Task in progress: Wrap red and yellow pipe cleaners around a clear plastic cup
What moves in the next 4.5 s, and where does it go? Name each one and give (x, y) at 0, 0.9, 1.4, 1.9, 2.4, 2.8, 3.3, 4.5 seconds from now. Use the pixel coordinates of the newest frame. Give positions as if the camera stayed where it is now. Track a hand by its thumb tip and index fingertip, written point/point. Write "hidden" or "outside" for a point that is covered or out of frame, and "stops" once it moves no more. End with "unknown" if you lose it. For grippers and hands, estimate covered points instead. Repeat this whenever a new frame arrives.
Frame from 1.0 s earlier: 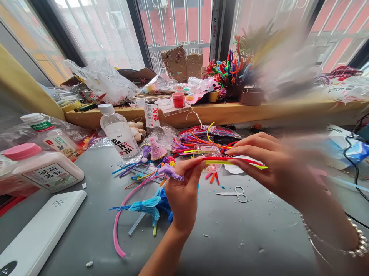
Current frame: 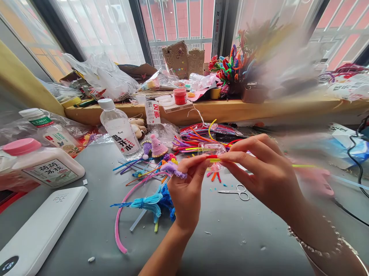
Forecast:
red and yellow pipe cleaners: (216, 159) (215, 158) (217, 158) (236, 157) (228, 159) (228, 160) (233, 162) (231, 163)
left hand: (207, 164)/(205, 157) (207, 163)/(205, 158) (205, 162)/(204, 157) (201, 160)/(199, 156) (206, 162)/(205, 157) (207, 162)/(207, 157) (212, 162)/(205, 150) (210, 158)/(212, 161)
right hand: (227, 163)/(222, 161) (226, 161)/(222, 161) (229, 160)/(227, 158) (239, 161)/(232, 150) (238, 159)/(238, 168) (239, 159)/(234, 162) (220, 170)/(221, 141) (227, 167)/(222, 141)

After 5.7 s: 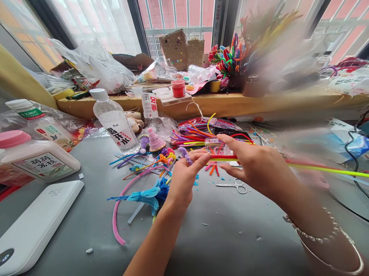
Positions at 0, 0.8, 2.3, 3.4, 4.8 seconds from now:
red and yellow pipe cleaners: (229, 158) (230, 158) (263, 128) (260, 128) (263, 126)
left hand: (209, 155)/(210, 157) (213, 156)/(214, 161) (201, 149)/(202, 151) (207, 151)/(206, 152) (208, 152)/(209, 154)
right hand: (225, 163)/(219, 136) (219, 164)/(219, 137) (219, 142)/(218, 140) (220, 144)/(223, 145) (219, 146)/(224, 141)

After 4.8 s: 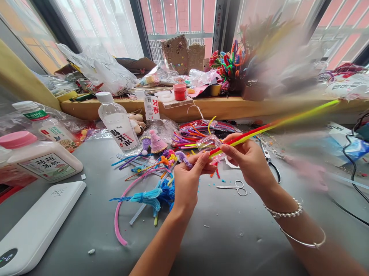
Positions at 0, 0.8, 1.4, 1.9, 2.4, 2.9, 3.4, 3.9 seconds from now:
red and yellow pipe cleaners: (262, 130) (268, 130) (269, 143) (269, 141) (276, 143) (275, 148) (273, 147) (271, 150)
right hand: (221, 148)/(225, 144) (226, 146)/(224, 143) (229, 154)/(228, 150) (221, 154)/(224, 150) (225, 156)/(221, 154) (225, 156)/(221, 156) (225, 156)/(221, 156) (217, 163)/(217, 142)

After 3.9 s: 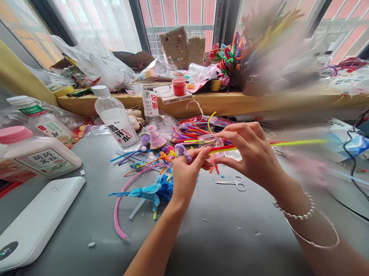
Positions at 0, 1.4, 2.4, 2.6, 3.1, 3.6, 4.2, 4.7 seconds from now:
red and yellow pipe cleaners: (271, 144) (225, 151) (227, 147) (233, 132) (255, 125) (259, 125) (270, 126) (269, 127)
left hand: (209, 149)/(211, 152) (209, 148)/(210, 158) (210, 150)/(210, 157) (199, 145)/(200, 150) (204, 149)/(205, 156) (204, 149)/(206, 157) (208, 150)/(206, 163) (204, 147)/(203, 155)
right hand: (216, 158)/(217, 137) (223, 152)/(217, 133) (217, 157)/(216, 128) (239, 136)/(236, 142) (228, 135)/(226, 137) (229, 138)/(225, 131) (233, 141)/(233, 145) (227, 136)/(225, 137)

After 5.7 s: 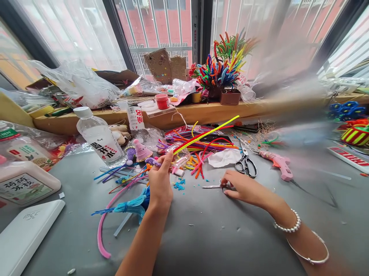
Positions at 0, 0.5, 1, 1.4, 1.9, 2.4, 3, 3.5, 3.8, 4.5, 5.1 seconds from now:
red and yellow pipe cleaners: (205, 134) (206, 135) (213, 139) (217, 137) (228, 148) (236, 156) stops
small silver scissors: (219, 186) (222, 188) (222, 187) (224, 173) (221, 181) (224, 185) (226, 181) stops
left hand: (174, 152)/(171, 157) (175, 152)/(173, 157) (179, 155)/(181, 159) (182, 155)/(182, 160) (193, 160)/(192, 168) (202, 165)/(200, 173) stops
right hand: (225, 190)/(223, 188) (230, 185)/(231, 185) (234, 188)/(230, 189) (224, 177)/(222, 180) (224, 194)/(218, 198) (225, 196)/(224, 197) (226, 190)/(229, 195) (220, 188)/(226, 195) stops

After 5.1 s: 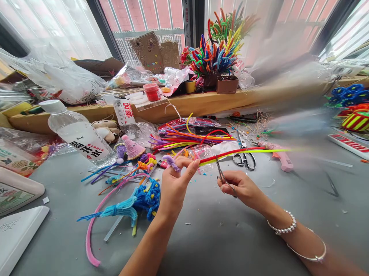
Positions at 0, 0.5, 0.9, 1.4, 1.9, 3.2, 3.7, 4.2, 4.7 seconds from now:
red and yellow pipe cleaners: (235, 152) (235, 152) (231, 154) (222, 157) (219, 160) (211, 163) (205, 159) (192, 156) (192, 156)
small silver scissors: (222, 176) (223, 176) (224, 176) (223, 176) (224, 176) (229, 169) (214, 174) stops
left hand: (197, 163)/(196, 171) (199, 164)/(197, 174) (199, 164)/(197, 173) (199, 164)/(197, 173) (199, 164)/(196, 173) (198, 165)/(196, 175) (194, 162)/(192, 171) (182, 159)/(182, 167) (182, 160)/(183, 168)
right hand: (219, 186)/(226, 193) (227, 189)/(228, 193) (221, 187)/(230, 192) (224, 189)/(226, 195) (223, 186)/(231, 193) (227, 179)/(230, 191) (227, 160)/(223, 160) (205, 153)/(201, 152) (207, 154)/(201, 153)

